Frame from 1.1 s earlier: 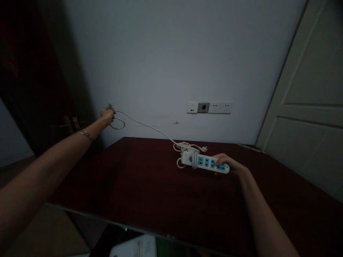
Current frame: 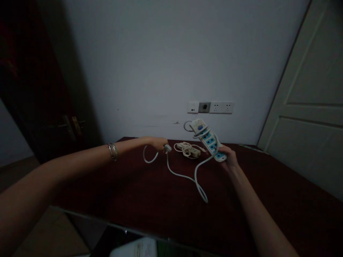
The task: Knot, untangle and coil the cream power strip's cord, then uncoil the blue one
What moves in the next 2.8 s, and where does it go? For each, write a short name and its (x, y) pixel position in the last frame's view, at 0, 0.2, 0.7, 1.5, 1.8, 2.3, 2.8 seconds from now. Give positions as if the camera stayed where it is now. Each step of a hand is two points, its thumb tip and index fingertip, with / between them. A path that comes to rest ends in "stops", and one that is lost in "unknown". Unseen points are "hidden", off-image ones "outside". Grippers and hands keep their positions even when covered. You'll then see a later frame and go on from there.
white power strip with blue sockets and cord: (208, 141) (206, 140) (189, 144) (205, 145) (204, 162) (217, 157) (233, 150)
left hand: (162, 151)/(164, 154) (163, 149)/(168, 154) (191, 167)/(190, 168) (157, 128)/(155, 132) (142, 120)/(141, 124) (132, 120)/(132, 123) unknown
right hand: (217, 150)/(212, 145) (211, 148)/(208, 144) (193, 151)/(192, 149) (211, 152)/(206, 148) (212, 164)/(208, 164) (225, 160)/(219, 159) (237, 156)/(233, 154)

